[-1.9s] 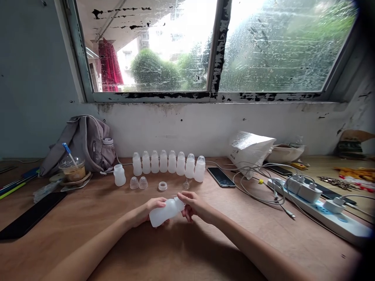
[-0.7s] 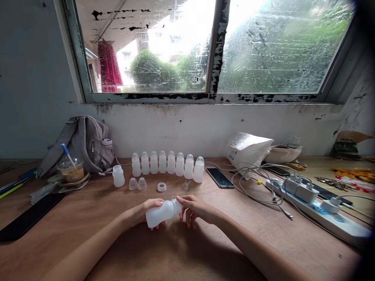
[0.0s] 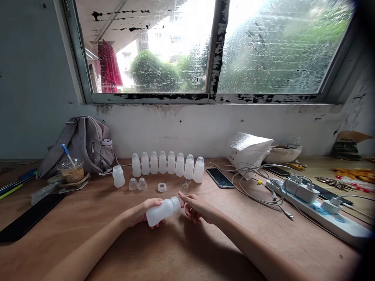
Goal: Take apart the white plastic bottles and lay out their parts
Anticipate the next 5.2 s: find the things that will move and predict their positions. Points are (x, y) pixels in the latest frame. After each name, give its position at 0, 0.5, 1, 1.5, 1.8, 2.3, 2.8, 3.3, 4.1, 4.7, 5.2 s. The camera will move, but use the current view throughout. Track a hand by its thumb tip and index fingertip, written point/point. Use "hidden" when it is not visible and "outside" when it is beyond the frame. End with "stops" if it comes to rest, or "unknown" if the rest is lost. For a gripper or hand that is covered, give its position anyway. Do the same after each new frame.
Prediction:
white plastic bottle body: (161, 212) (161, 213) (160, 212) (159, 199) (158, 195) (154, 191) (129, 164) (129, 172) stops
white screw ring: (175, 203) (177, 205) (175, 202) (179, 190) (179, 192) (178, 194) (179, 196) (180, 203) (178, 205) (171, 213) (171, 182)
clear silicone nipple: (182, 201) (182, 202) (182, 201) (185, 188) (184, 190) (184, 192) (184, 194) (183, 198) (182, 202) (176, 212) (181, 178)
left hand: (163, 200)/(169, 207) (164, 201)/(170, 208) (161, 198)/(169, 209) (160, 196)/(165, 195) (161, 200)/(159, 189) (160, 180)/(157, 177) (133, 156)/(130, 154) (131, 164)/(128, 162) (149, 177)/(149, 170) (172, 220)/(174, 207) (172, 187)/(172, 180)
right hand: (181, 191)/(182, 205) (181, 193)/(186, 204) (181, 194)/(184, 201) (188, 186)/(186, 188) (187, 187)/(186, 189) (186, 190)/(185, 191) (185, 191)/(184, 193) (183, 197)/(182, 198) (180, 203)/(180, 201) (181, 215)/(175, 210) (180, 178)/(180, 177)

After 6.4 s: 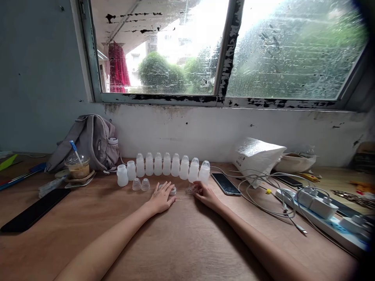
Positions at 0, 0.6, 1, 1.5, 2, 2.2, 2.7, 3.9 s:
white plastic bottle body: (140, 168) (140, 168) (140, 168) (140, 168) (141, 169) (142, 168) (184, 200) (188, 204)
clear dome cap: (139, 156) (139, 156) (139, 156) (139, 156) (140, 156) (141, 156) (161, 200) (166, 211)
white screw ring: hidden hidden hidden hidden hidden hidden (168, 199) (172, 209)
left hand: (176, 197)/(175, 186) (176, 197)/(175, 187) (175, 197)/(174, 186) (175, 195)/(176, 185) (144, 160)/(141, 153) (146, 162)/(143, 153) (169, 203)/(164, 192) (177, 212)/(172, 210)
right hand: (195, 192)/(193, 184) (201, 191)/(197, 186) (199, 190)/(196, 186) (200, 188)/(197, 183) (201, 188)/(197, 182) (201, 188)/(197, 182) (190, 191)/(185, 192) (188, 192)/(190, 198)

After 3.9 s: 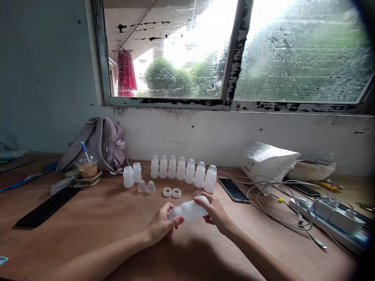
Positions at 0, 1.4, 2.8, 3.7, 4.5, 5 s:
white plastic bottle body: (195, 208) (204, 201) (205, 204) (188, 218) (193, 207) (194, 204)
clear dome cap: (172, 215) (161, 200) (156, 188) stops
white screw ring: (178, 212) (190, 202) (189, 206) (168, 216) (174, 201) (165, 203)
clear silicone nipple: hidden (185, 203) (183, 207) hidden (167, 199) (161, 200)
left hand: (183, 216)/(178, 214) (166, 207)/(162, 195) (157, 191)/(160, 178) (168, 218)/(168, 215) (166, 200)/(166, 198) (161, 192)/(159, 203)
right hand: (195, 196)/(196, 203) (206, 190)/(205, 196) (204, 192)/(206, 200) (189, 215)/(189, 212) (193, 214)/(193, 202) (195, 209)/(196, 199)

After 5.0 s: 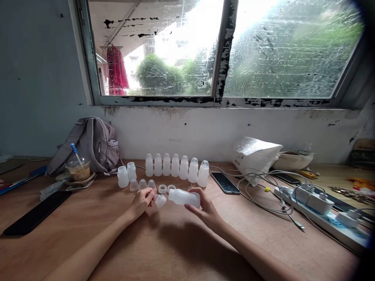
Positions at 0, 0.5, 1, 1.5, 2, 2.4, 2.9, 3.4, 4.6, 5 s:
white plastic bottle body: (186, 198) (187, 199) (169, 169) (143, 167) (143, 170) (146, 168) stops
white screw ring: (161, 201) (160, 207) (161, 207) (161, 207) (161, 207) (161, 207) (167, 207) (180, 207) (181, 189) (180, 189)
clear silicone nipple: (156, 197) (160, 200) (161, 201) (161, 201) (161, 201) (161, 201) (165, 205) (185, 206) (206, 191) (206, 191)
left hand: (156, 190)/(154, 201) (166, 194)/(164, 193) (159, 164)/(157, 164) (143, 160)/(142, 162) (142, 163)/(141, 164) (151, 172)/(150, 170) (169, 213)/(169, 203) (182, 214)/(182, 201) (180, 193)/(182, 187) (181, 193)/(182, 186)
right hand: (188, 204)/(189, 194) (192, 191)/(185, 197) (193, 193)/(189, 196) (190, 197)/(189, 200) (189, 199)/(189, 201) (189, 199)/(188, 201) (185, 204)/(185, 205) (185, 208)/(186, 206) (207, 192)/(207, 187) (207, 192)/(207, 187)

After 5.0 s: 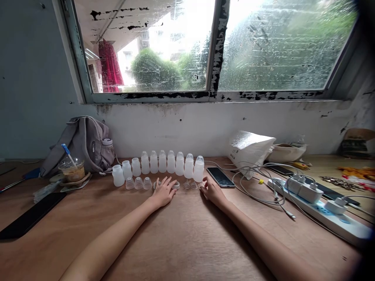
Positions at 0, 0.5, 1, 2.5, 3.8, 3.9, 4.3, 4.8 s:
white plastic bottle body: (145, 165) (145, 165) (145, 165) (145, 165) (162, 169) (171, 186) (176, 199) (176, 201)
clear dome cap: (144, 154) (144, 154) (144, 154) (144, 154) (140, 169) (147, 185) (152, 199) (151, 200)
white screw ring with nipple: hidden hidden hidden hidden (148, 169) (155, 186) (160, 198) (159, 200)
left hand: (176, 189)/(178, 182) (175, 189)/(177, 183) (170, 185)/(172, 181) (176, 189)/(175, 180) (146, 171)/(141, 165) (153, 185)/(148, 178) (158, 203)/(158, 194) (153, 194)/(157, 197)
right hand: (202, 186)/(202, 182) (202, 187)/(202, 182) (202, 186)/(202, 181) (202, 186)/(202, 181) (190, 186)/(189, 179) (186, 189)/(184, 182) (180, 198)/(177, 195) (179, 209)/(176, 194)

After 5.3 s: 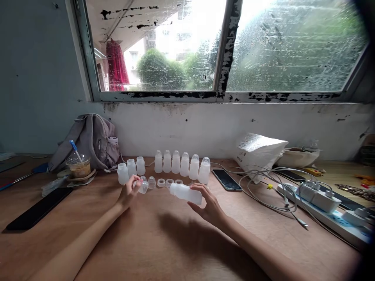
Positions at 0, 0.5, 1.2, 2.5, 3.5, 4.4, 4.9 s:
white plastic bottle body: (189, 194) (188, 198) (180, 204) (179, 204) (186, 192) (185, 195) (175, 180)
clear dome cap: (143, 187) (132, 188) (131, 190) (131, 190) (131, 190) (131, 190) hidden
white screw ring with nipple: (173, 189) (172, 194) (164, 201) (162, 201) (159, 203) (168, 205) (168, 205)
left hand: (142, 181)/(142, 185) (137, 187)/(133, 185) (166, 213)/(167, 193) (155, 198)/(154, 205) (155, 197)/(150, 203) (166, 187)/(167, 185) (168, 170)/(166, 170)
right hand: (191, 202)/(190, 189) (189, 206)/(187, 191) (183, 201)/(182, 199) (184, 211)/(180, 197) (192, 193)/(187, 191) (193, 189)/(183, 194) (193, 191)/(187, 191)

